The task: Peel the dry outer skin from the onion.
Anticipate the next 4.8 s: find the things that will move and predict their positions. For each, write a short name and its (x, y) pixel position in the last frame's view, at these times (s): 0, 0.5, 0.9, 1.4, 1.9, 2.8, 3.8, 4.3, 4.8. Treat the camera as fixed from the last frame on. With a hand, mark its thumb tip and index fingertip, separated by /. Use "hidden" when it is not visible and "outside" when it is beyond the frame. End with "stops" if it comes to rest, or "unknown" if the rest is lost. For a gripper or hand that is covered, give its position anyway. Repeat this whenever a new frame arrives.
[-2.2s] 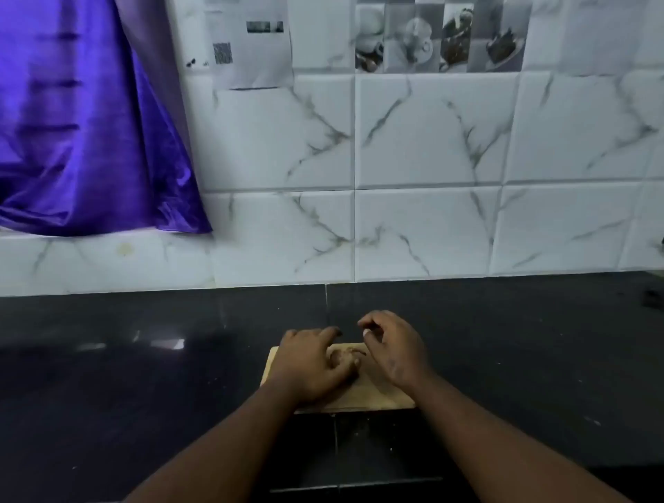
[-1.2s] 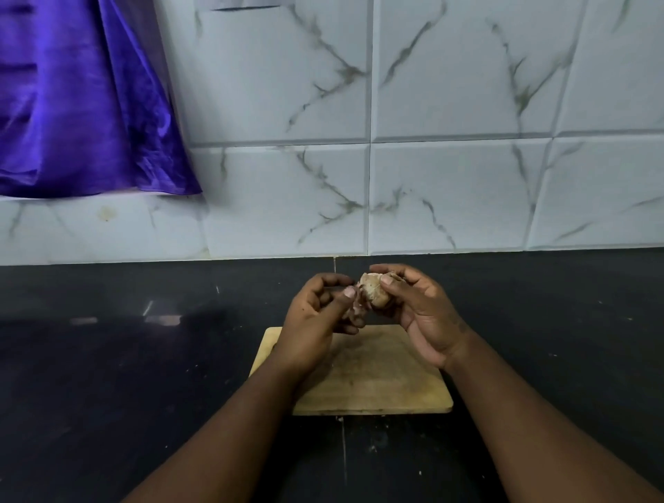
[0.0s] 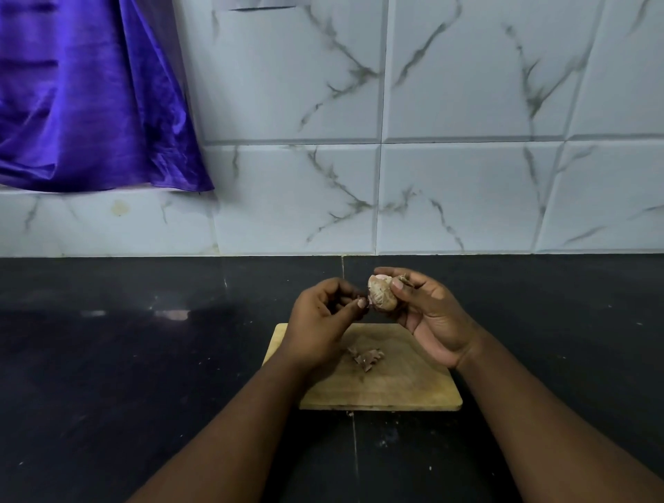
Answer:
left hand: (362, 305)/(365, 302) (383, 329)/(356, 341) (378, 321)/(370, 279) (357, 308)/(353, 302) (367, 309)/(361, 322) (368, 306)/(368, 294) (388, 321)/(365, 305) (372, 317)/(370, 305) (371, 308)/(357, 311)
right hand: (394, 284)/(377, 272) (385, 292)/(378, 276) (374, 307)/(375, 284) (387, 290)/(382, 273) (387, 290)/(376, 279) (377, 305)/(369, 288) (382, 304)/(377, 285) (397, 276)/(375, 282) (398, 289)/(373, 280)

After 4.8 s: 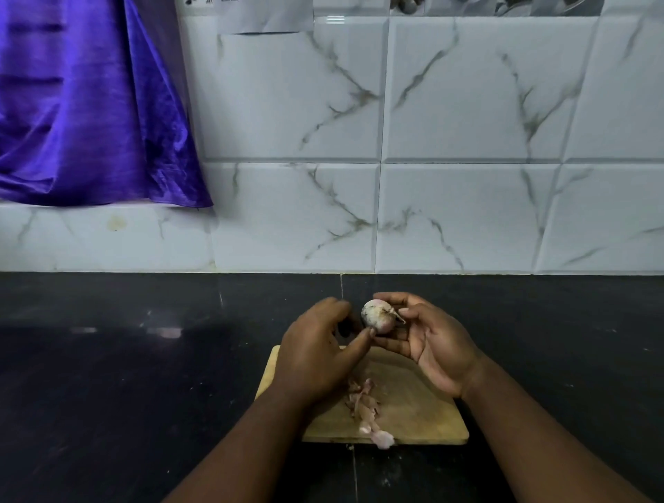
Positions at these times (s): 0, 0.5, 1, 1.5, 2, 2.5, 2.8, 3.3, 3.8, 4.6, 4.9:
left hand: (372, 332)/(358, 335) (367, 328)/(370, 312) (356, 320)/(366, 320) (362, 317)/(362, 320) (368, 320)/(364, 317) (361, 324)/(362, 312) (353, 319)/(359, 315) (347, 312)/(356, 309) (343, 316)/(346, 335) (361, 323)/(365, 321) (359, 323)/(366, 321)
right hand: (400, 312)/(374, 302) (378, 330)/(371, 307) (373, 342)/(368, 307) (375, 337)/(370, 307) (384, 335)/(369, 308) (372, 341)/(374, 304) (369, 332)/(369, 309) (366, 338)/(366, 303) (376, 334)/(375, 295) (372, 341)/(372, 303) (372, 334)/(371, 302)

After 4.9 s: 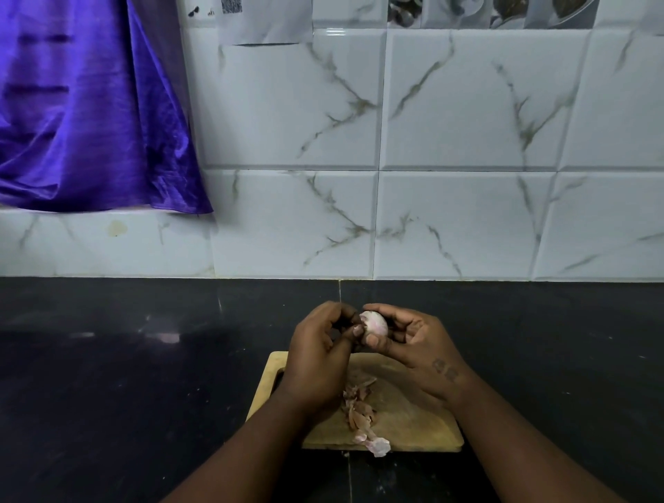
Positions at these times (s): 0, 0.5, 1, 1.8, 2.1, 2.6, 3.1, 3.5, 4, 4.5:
small onion: (372, 328) (372, 320) (385, 311) (370, 325) (368, 327) (371, 330) (378, 330) (377, 331) (377, 330) (375, 326)
left hand: (356, 329)/(362, 327) (354, 328)/(363, 324) (370, 341)/(370, 355) (350, 321)/(350, 320) (341, 317)/(342, 320) (356, 330)/(356, 323) (356, 326)/(361, 315) (356, 330)/(360, 322) (361, 329)/(363, 325) (349, 322)/(357, 322)
right hand: (368, 340)/(367, 309) (364, 339)/(368, 303) (381, 325)/(385, 292) (367, 346)/(366, 305) (368, 347)/(364, 307) (371, 344)/(364, 307) (374, 336)/(371, 316) (373, 337)/(369, 317) (375, 336)/(369, 314) (377, 336)/(371, 309)

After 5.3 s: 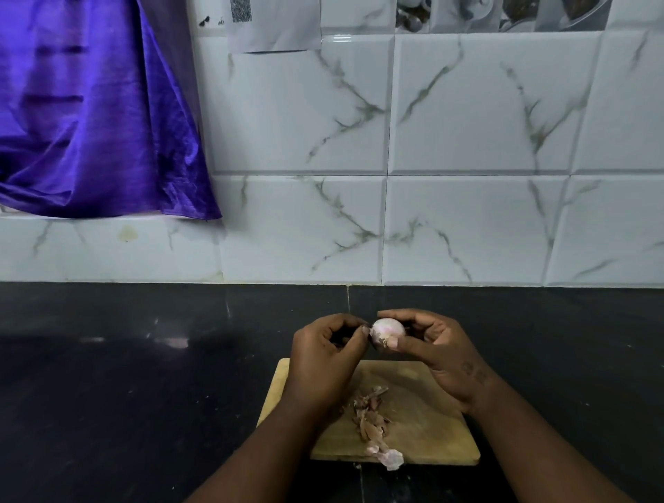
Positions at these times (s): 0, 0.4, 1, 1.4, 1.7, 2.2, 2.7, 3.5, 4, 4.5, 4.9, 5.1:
left hand: (366, 332)/(373, 330) (357, 332)/(371, 330) (369, 328)/(370, 329) (358, 325)/(364, 332) (363, 342)/(363, 347) (362, 331)/(370, 330) (369, 334)/(376, 326) (368, 339)/(374, 330) (369, 339)/(376, 331) (361, 326)/(373, 328) (363, 330)/(369, 333) (356, 329)/(361, 335)
right hand: (389, 344)/(383, 317) (386, 344)/(380, 318) (388, 344)/(382, 317) (388, 345)/(383, 315) (405, 335)/(386, 310) (394, 332)/(383, 320) (396, 326)/(382, 328) (395, 326)/(381, 333) (395, 327)/(381, 332) (397, 325)/(381, 319) (394, 325)/(378, 320) (400, 323)/(381, 318)

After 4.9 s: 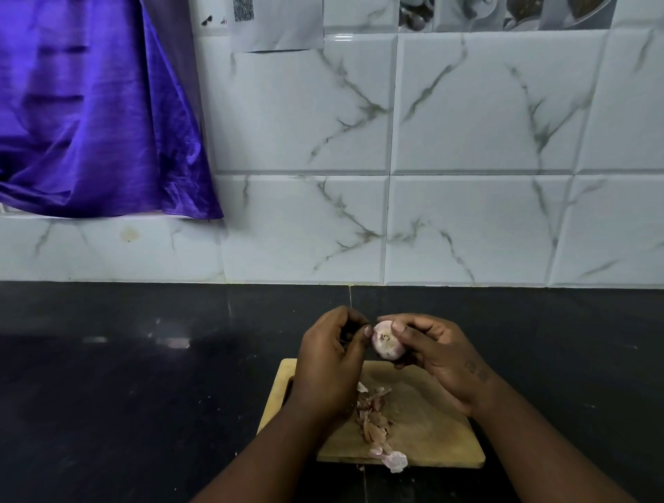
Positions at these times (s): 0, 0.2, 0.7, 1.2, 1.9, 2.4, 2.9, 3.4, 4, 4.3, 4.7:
small onion: (389, 340) (393, 337) (393, 341) (395, 339) (394, 336) (397, 335) (399, 338) (397, 349) stops
left hand: (366, 330)/(372, 333) (359, 330)/(364, 335) (379, 333)/(380, 343) (380, 331)/(381, 344) (363, 330)/(364, 343) (367, 349)/(357, 370) (378, 337)/(383, 326) (377, 343)/(383, 334) (378, 346)/(384, 339) (373, 338)/(377, 336) (380, 346)/(380, 344)
right hand: (398, 326)/(381, 321) (404, 324)/(384, 318) (402, 328)/(384, 322) (403, 326)/(386, 319) (404, 322)/(388, 315) (408, 325)/(386, 322) (403, 316)/(385, 330) (398, 322)/(382, 341) stops

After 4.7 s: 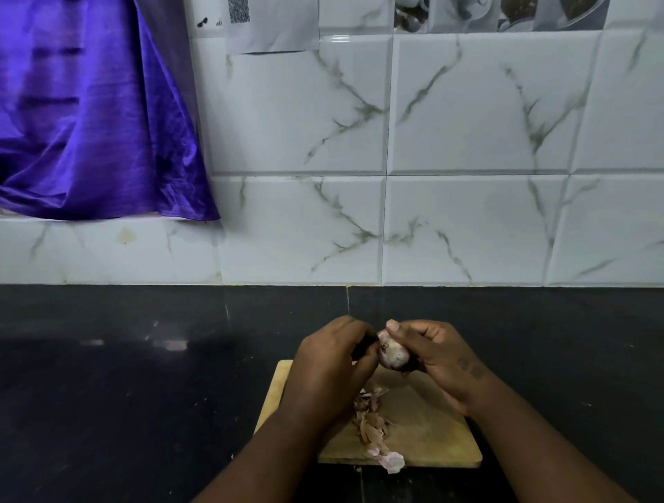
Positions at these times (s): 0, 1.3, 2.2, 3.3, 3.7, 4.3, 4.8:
left hand: (376, 346)/(377, 344) (373, 333)/(370, 348) (368, 332)/(370, 343) (373, 338)/(374, 329) (370, 342)/(372, 334) (368, 343)/(370, 339) (367, 338)/(372, 335)
right hand: (391, 323)/(379, 338) (396, 327)/(378, 325) (399, 324)/(378, 324) (395, 323)/(381, 325) (387, 333)/(382, 330) stops

